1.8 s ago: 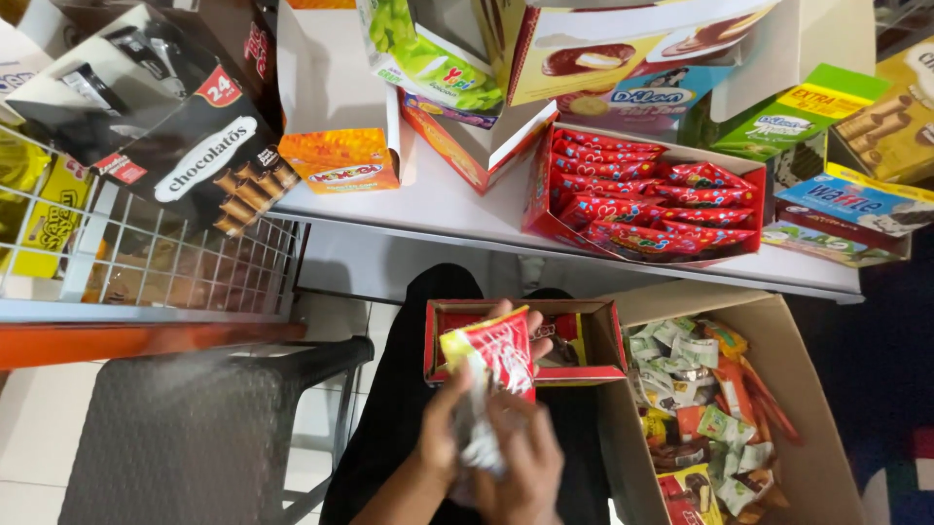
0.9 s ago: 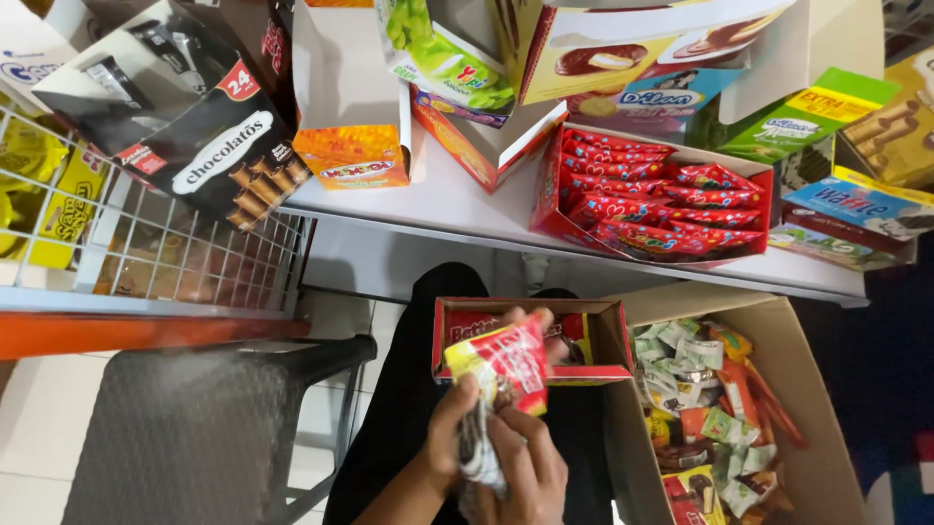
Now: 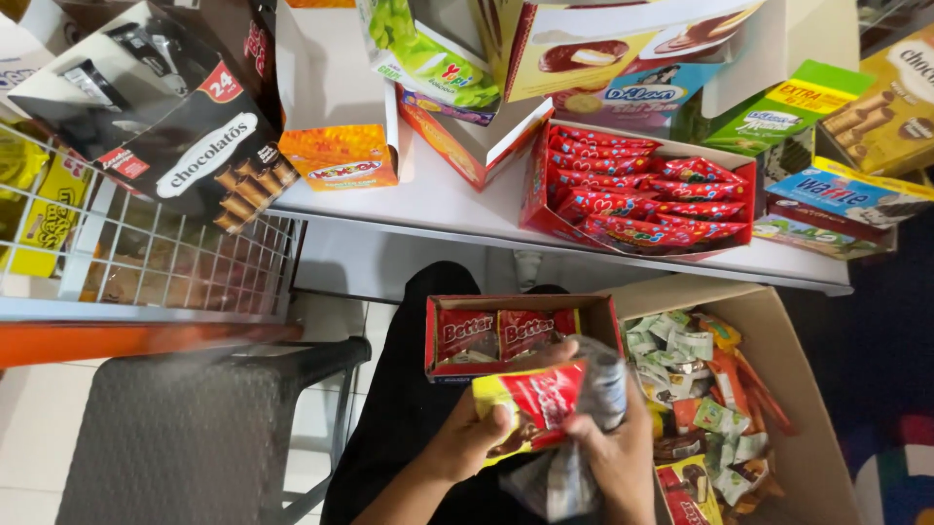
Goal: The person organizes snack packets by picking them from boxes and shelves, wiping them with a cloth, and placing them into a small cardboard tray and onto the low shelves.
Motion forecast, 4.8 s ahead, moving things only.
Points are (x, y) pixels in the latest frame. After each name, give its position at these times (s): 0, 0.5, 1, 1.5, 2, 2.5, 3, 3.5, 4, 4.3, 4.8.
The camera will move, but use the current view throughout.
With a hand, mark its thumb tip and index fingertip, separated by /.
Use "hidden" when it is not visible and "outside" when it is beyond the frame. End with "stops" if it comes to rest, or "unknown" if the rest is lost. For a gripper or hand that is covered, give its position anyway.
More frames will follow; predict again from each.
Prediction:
grey checked cloth: (584, 430) (544, 425) (597, 424) (648, 448) (694, 479) (698, 497) (638, 428) (563, 376) (519, 405) (514, 406) (546, 400)
red and yellow Better packet: (531, 408) (554, 380) (521, 352) (502, 338) (487, 329) stops
red and yellow Better packet: (687, 491) (687, 491) (687, 491) (687, 491) (687, 491) (710, 487) (648, 429) (540, 406) (485, 368) (454, 357) (497, 380)
left hand: (507, 409)/(546, 355) (526, 420)/(545, 381) (505, 370)/(506, 328) (510, 367)/(499, 349) (535, 401)/(539, 366) (542, 399)/(551, 367) (581, 458)/(601, 367) (481, 387)/(537, 330) (408, 370)/(470, 306) (368, 355)/(431, 296) (431, 378)/(507, 326)
right hand: (565, 410)/(585, 369) (542, 416)/(571, 391) (603, 400)/(633, 381) (657, 415)/(688, 402) (695, 438)/(723, 421) (700, 461)/(725, 440) (636, 398)/(685, 369) (563, 364)/(583, 338) (519, 401)/(533, 375) (516, 393)/(532, 366) (539, 391)/(562, 375)

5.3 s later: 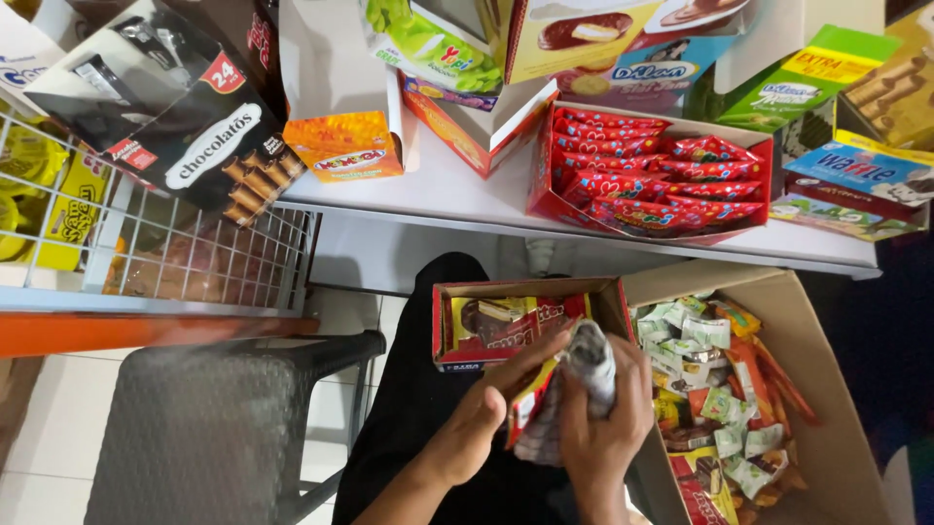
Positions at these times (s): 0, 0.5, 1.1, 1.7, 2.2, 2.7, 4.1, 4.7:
grey checked cloth: (572, 388) (545, 392) (510, 415) (538, 440) (556, 402) (551, 393) (586, 396) (579, 391)
red and yellow Better packet: (534, 394) (511, 383) (526, 349) (494, 382) (536, 362) (515, 352) (552, 392) (539, 386)
left hand: (488, 393)/(560, 335) (531, 398)/(555, 329) (481, 360)/(530, 322) (474, 339)/(479, 300) (493, 408)/(544, 336) (454, 384)/(523, 341) (519, 414)/(563, 353) (489, 386)/(561, 336)
right hand: (569, 370)/(595, 344) (546, 377)/(568, 351) (521, 410)/(541, 382) (521, 443)/(538, 396) (553, 383)/(603, 369) (551, 386)/(574, 359) (582, 380)/(607, 358) (577, 382)/(600, 361)

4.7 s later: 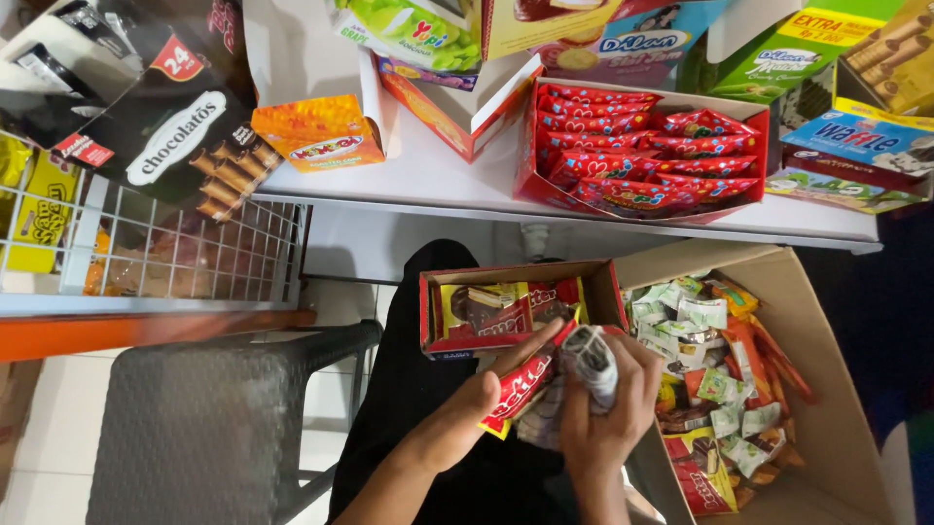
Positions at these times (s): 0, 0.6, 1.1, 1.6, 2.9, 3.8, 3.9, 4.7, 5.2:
grey checked cloth: (574, 379) (529, 383) (544, 379) (558, 381) (529, 393) (535, 426) (502, 427) (594, 406) (537, 438)
red and yellow Better packet: (525, 379) (496, 339) (498, 343) (504, 379) (514, 357) (515, 348) (507, 352) (530, 386) (515, 353)
left hand: (479, 379)/(554, 323) (443, 344)/(491, 288) (432, 344)/(493, 307) (466, 411)/(538, 325) (463, 354)/(517, 309) (475, 397)/(509, 303) (470, 392)/(506, 312) (468, 396)/(542, 331) (468, 357)/(532, 336)
right hand: (571, 370)/(594, 347) (534, 374)/(555, 348) (552, 367)/(567, 345) (558, 365)/(582, 342) (533, 389)/(544, 355) (524, 412)/(555, 384) (502, 415)/(528, 379) (605, 366)/(614, 342) (527, 427)/(555, 395)

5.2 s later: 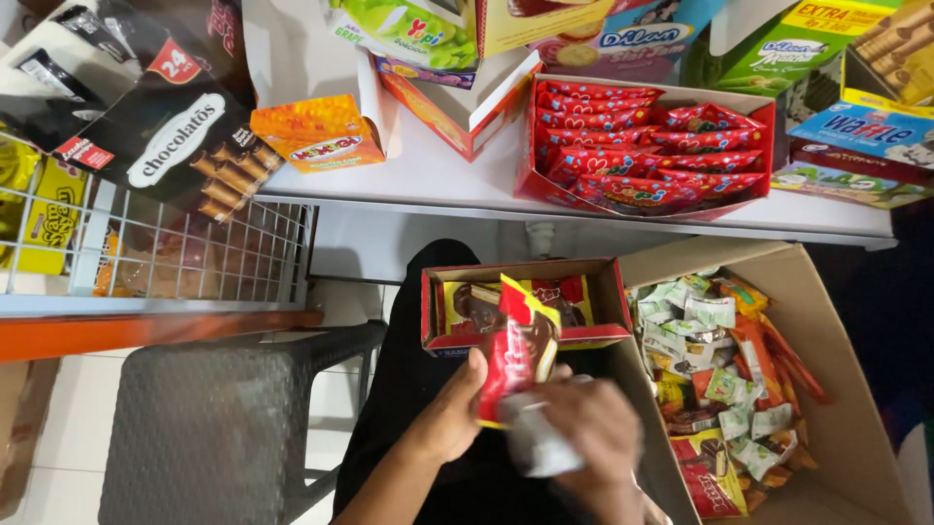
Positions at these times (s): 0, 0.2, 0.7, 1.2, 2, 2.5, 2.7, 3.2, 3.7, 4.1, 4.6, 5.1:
grey checked cloth: (540, 435) (537, 417) (643, 394) (606, 398) (619, 409) (716, 461) (711, 488) (690, 470) (739, 500) (636, 372) (624, 360) (588, 359)
red and yellow Better packet: (518, 350) (530, 366) (470, 282) (555, 301) (562, 304) (547, 285) stops
red and yellow Better packet: (708, 472) (708, 472) (708, 472) (708, 472) (708, 472) (708, 472) (708, 472) (718, 440) (789, 407) (614, 402) (582, 373) (547, 372)
left hand: (471, 353)/(535, 333) (496, 385)/(549, 348) (444, 298)/(452, 273) (546, 301)/(564, 265) (596, 364)/(590, 307) (588, 353)/(603, 318) (607, 368)/(623, 335) (612, 383)/(626, 352) (629, 408)/(636, 354) (566, 393)/(589, 364) (521, 363)/(585, 321) (493, 347)/(556, 307)
right hand: (531, 424)/(559, 392) (532, 407)/(560, 382) (643, 364)/(671, 357) (604, 372)/(632, 359) (611, 378)/(637, 362) (714, 413)/(747, 413) (697, 440)/(721, 429) (681, 437)/(704, 413) (721, 484)/(731, 441) (624, 362)/(665, 339) (622, 336)/(654, 322) (585, 337)/(615, 320)

